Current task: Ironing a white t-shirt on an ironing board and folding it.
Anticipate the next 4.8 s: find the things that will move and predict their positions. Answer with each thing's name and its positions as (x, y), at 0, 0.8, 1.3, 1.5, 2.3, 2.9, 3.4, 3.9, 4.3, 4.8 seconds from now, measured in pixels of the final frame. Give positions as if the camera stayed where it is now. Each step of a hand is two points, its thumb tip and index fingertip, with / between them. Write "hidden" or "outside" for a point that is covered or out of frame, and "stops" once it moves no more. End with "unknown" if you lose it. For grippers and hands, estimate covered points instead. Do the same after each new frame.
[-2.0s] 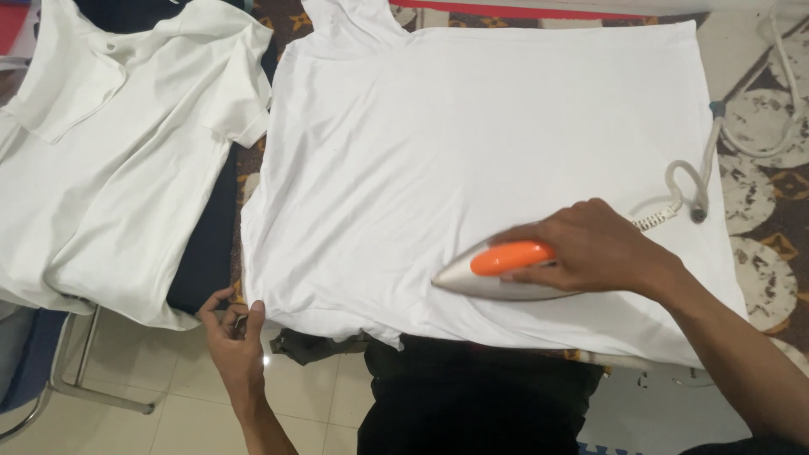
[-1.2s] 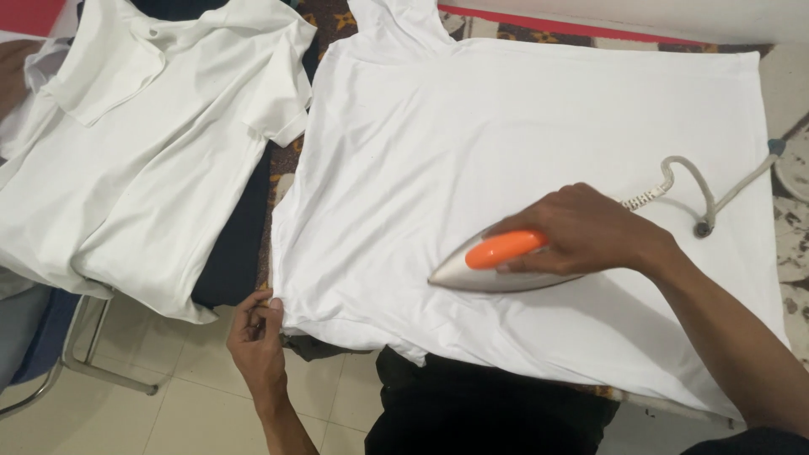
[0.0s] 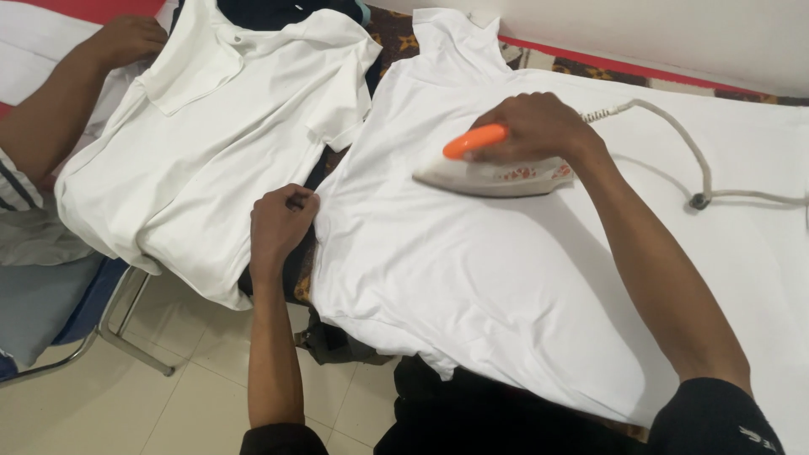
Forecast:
white iron with orange handle: (496, 164) (440, 100) (443, 114) (455, 152) (468, 153) (466, 154) (452, 124) (445, 97) (441, 180) (427, 167)
white t-shirt: (556, 240) (531, 236) (533, 243) (540, 238) (543, 238) (542, 241) (543, 236) (527, 242) (537, 233) (532, 240)
left hand: (314, 199)/(315, 204) (314, 200)/(314, 208) (312, 200)/(313, 207) (313, 201)/(312, 203) (365, 110)/(358, 116) (362, 114)/(345, 109) (354, 123)/(345, 121) (352, 123)/(343, 131) (352, 129)/(341, 132) (353, 130)/(340, 134)
right hand: (471, 157)/(478, 155) (414, 66)/(449, 74) (413, 89)/(453, 90) (433, 157)/(430, 140) (441, 149)/(445, 136) (440, 148)/(444, 133) (422, 111)/(435, 98) (414, 65)/(443, 62) (425, 182)/(431, 173) (396, 152)/(430, 152)

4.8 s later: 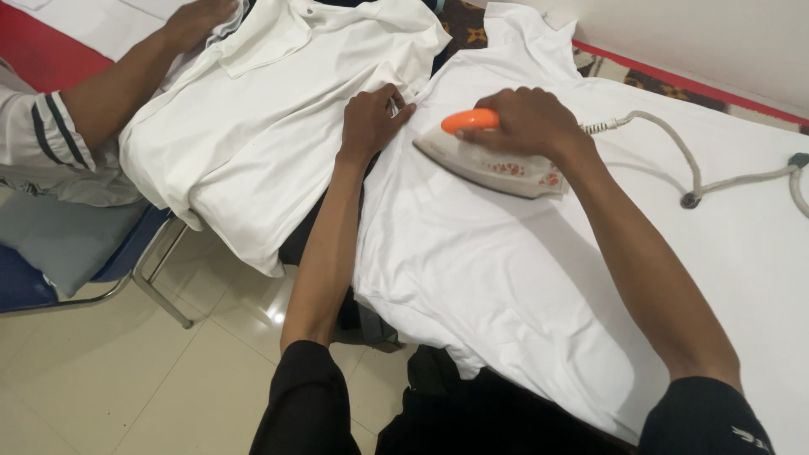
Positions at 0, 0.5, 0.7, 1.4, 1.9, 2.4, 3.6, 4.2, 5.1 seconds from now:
white iron with orange handle: (490, 154) (506, 229) (575, 150) (599, 300) (608, 116) (613, 115) (732, 329) (634, 289) (457, 249)
white t-shirt: (582, 246) (590, 263) (594, 243) (596, 250) (592, 249) (593, 243) (625, 252) (630, 258) (600, 240)
left hand: (412, 108)/(398, 111) (410, 105)/(396, 107) (411, 104)/(397, 105) (410, 108)/(395, 108) (409, 104)/(395, 107) (406, 103)/(393, 105) (377, 161)/(357, 142) (362, 249)/(359, 254) (342, 254)/(337, 257)
right hand: (462, 135)/(496, 139) (484, 222)/(489, 204) (551, 121)/(582, 127) (595, 312)/(593, 275) (592, 74)/(623, 90) (589, 78)/(629, 90) (705, 313)/(752, 332) (601, 266)/(649, 281) (419, 248)/(446, 228)

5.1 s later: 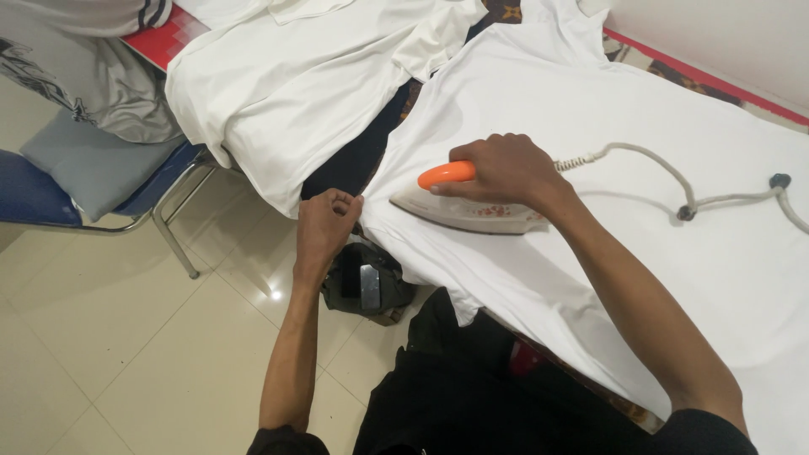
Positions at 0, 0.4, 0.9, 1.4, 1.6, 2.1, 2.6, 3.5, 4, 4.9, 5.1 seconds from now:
white iron with orange handle: (468, 200) (441, 182) (447, 176) (444, 184) (448, 211) (484, 183) (505, 258) (587, 307) (675, 161) (724, 166) (707, 216)
left hand: (359, 200)/(354, 204) (362, 209)/(354, 204) (369, 225)/(349, 208) (359, 237)/(343, 219) (358, 236)/(341, 218) (354, 235)/(342, 223) (354, 236)/(344, 228) (381, 217)/(369, 205) (518, 168)/(522, 145) (580, 122)/(572, 81) (580, 123)/(573, 82)
right hand: (433, 192)/(459, 183) (411, 183)/(434, 169) (414, 169)/(439, 159) (413, 170)/(435, 158) (419, 217)/(424, 194) (454, 159)/(476, 153) (487, 273)/(484, 240) (565, 330)/(593, 313) (659, 125)/(689, 139) (707, 134)/(760, 152) (687, 197)/(705, 196)

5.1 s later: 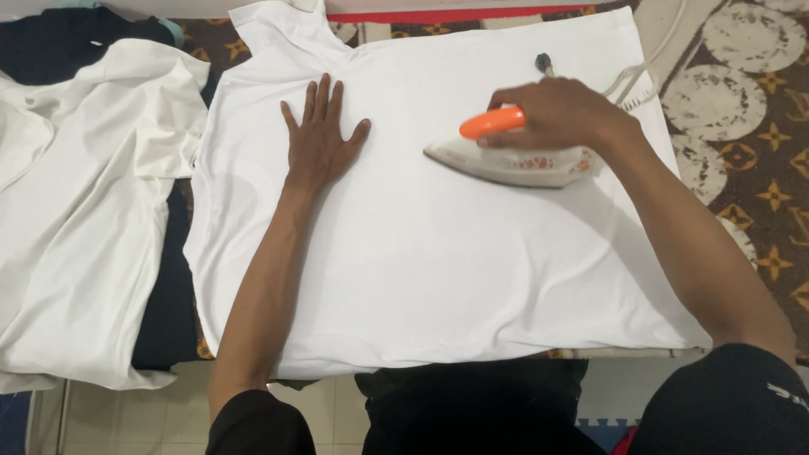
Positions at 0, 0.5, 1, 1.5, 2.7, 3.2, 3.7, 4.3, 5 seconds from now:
white iron with orange handle: (511, 149) (578, 309) (570, 96) (503, 65) (676, 254) (668, 171) (679, 311) (659, 334) (596, 331)
right hand: (485, 145)/(501, 130) (571, 357)/(556, 312) (543, 73)/(572, 68) (465, 37)/(509, 41) (680, 295)/(702, 277) (637, 155)/(705, 162) (680, 360)/(667, 327) (660, 388)/(660, 363) (582, 374)/(625, 364)

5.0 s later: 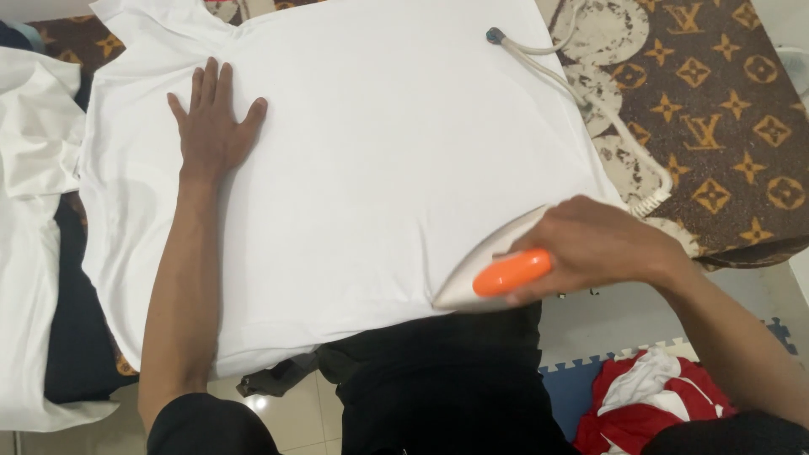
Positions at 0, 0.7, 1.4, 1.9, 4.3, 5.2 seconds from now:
white iron with orange handle: (518, 263) (473, 254) (424, 252) (399, 208) outside (606, 205)
right hand: (510, 306)/(549, 288) (466, 290)/(473, 262) (407, 280)/(445, 260) (363, 201)/(395, 192) outside (614, 242)/(642, 223)

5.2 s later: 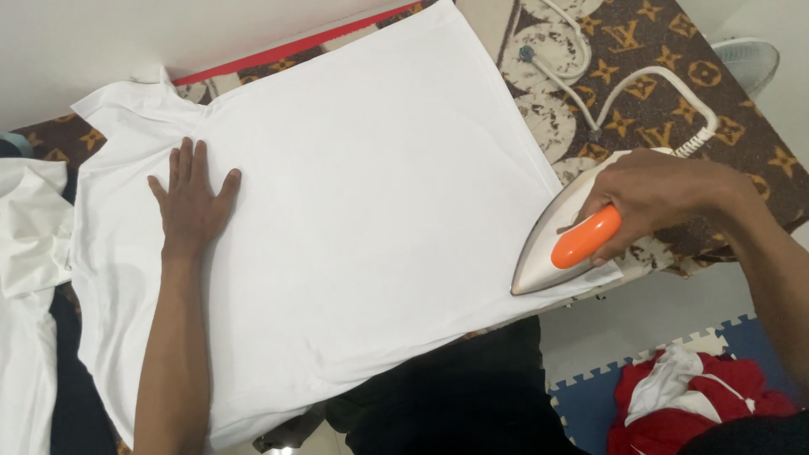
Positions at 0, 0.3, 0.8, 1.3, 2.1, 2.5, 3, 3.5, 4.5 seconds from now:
white iron with orange handle: (584, 227) (583, 229) (529, 140) (476, 76) (452, 143) (426, 162) (342, 100) (464, 46) outside
right hand: (598, 263)/(622, 241) (566, 231)/(602, 235) (498, 100)/(534, 105) (447, 31)/(488, 45) (450, 161)/(464, 144) (399, 162)/(414, 142) (302, 77)/(333, 66) (438, 6)/(478, 7) outside

